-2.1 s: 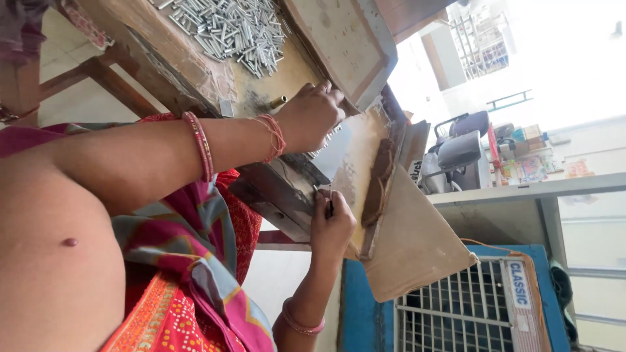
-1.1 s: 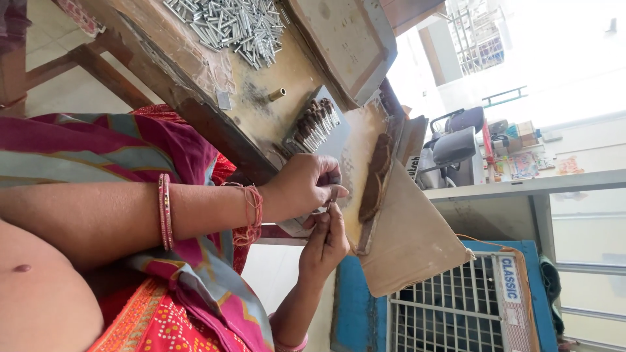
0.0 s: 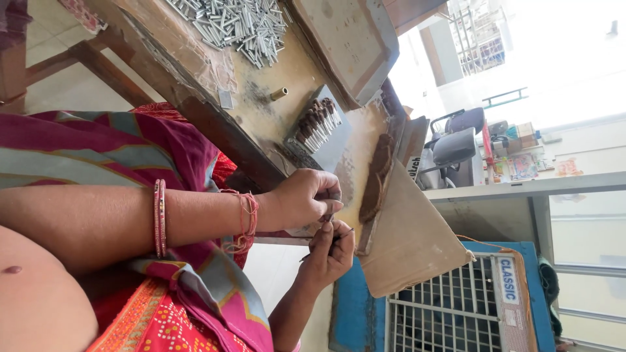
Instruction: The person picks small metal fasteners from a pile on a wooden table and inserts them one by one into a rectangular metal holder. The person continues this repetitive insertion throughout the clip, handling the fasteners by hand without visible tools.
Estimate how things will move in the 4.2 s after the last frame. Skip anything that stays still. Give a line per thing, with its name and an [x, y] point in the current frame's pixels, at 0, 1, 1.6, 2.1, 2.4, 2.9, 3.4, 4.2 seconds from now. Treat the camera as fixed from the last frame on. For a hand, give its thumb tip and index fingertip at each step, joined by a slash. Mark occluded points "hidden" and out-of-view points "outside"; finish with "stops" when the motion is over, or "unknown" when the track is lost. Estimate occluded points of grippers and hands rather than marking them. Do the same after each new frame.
bunch of metal ferrules with brown bristles: [319, 124] [319, 124] [319, 124] [319, 124] [319, 124] [319, 124] [319, 124] [306, 136]
thin dark stick: [311, 253] [310, 255] [311, 254] [305, 253] [306, 254] [330, 200] [350, 156] hidden
left hand: [337, 208]/[332, 205] [337, 218]/[334, 210] [335, 222]/[329, 214] [336, 218]/[331, 206] [332, 219]/[329, 211] [324, 218]/[327, 208] [343, 111]/[340, 107] [368, 93]/[359, 96]
right hand: [328, 224]/[327, 225] [329, 230]/[325, 231] [329, 230]/[327, 227] [330, 227]/[326, 226] [321, 227]/[319, 225] [327, 223]/[323, 221] [351, 168]/[354, 155] [305, 158]/[350, 115]

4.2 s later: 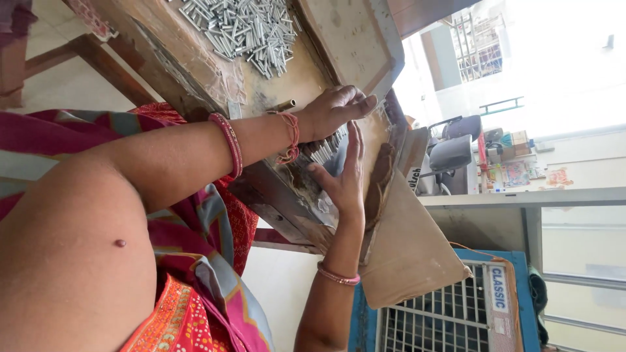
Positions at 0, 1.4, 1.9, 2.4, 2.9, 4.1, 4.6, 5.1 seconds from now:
bunch of metal ferrules with brown bristles: [322, 148] [360, 160] [354, 170] [372, 176] [377, 180] [395, 181] stops
left hand: [373, 103]/[362, 104] [371, 109]/[348, 106] [368, 112]/[348, 109] [352, 137]/[339, 131] [351, 130]/[337, 126] [341, 172]/[338, 161] [318, 204]/[333, 194] [327, 202]/[355, 187]
right hand: [309, 164]/[354, 123] [341, 154]/[348, 140] [346, 171]/[352, 156] [348, 190]/[343, 176] [354, 192]/[350, 182] [346, 204]/[348, 201] [350, 210]/[351, 208] [341, 209]/[344, 209]

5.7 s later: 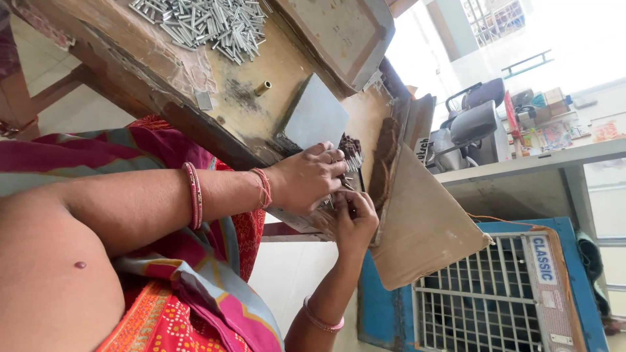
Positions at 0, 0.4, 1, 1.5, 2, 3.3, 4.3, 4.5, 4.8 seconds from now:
right hand: [345, 193]/[346, 191] [351, 194]/[356, 182] [345, 172]/[348, 167] [345, 190]/[346, 183] [344, 191]/[346, 187] [345, 183]/[349, 180] [343, 191]/[346, 187] [340, 193]/[344, 189] [346, 188]/[349, 182]

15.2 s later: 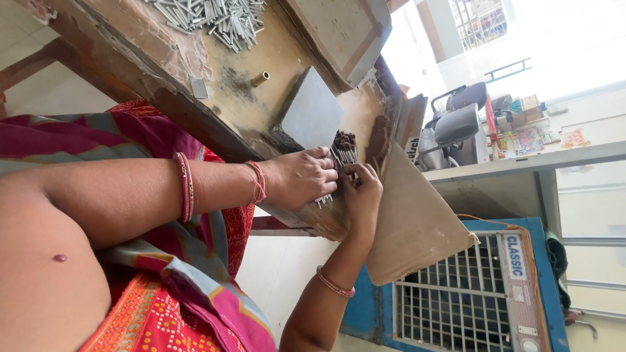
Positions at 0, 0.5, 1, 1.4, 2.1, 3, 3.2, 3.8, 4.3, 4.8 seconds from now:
right hand: [346, 173]/[348, 168] [344, 175]/[348, 173] [340, 172]/[344, 170] [349, 167]/[353, 167] [350, 184]/[355, 181] [338, 161]/[340, 160] [336, 162]/[340, 162] [342, 175]/[346, 170] [340, 162]/[343, 158] [338, 155]/[343, 150]

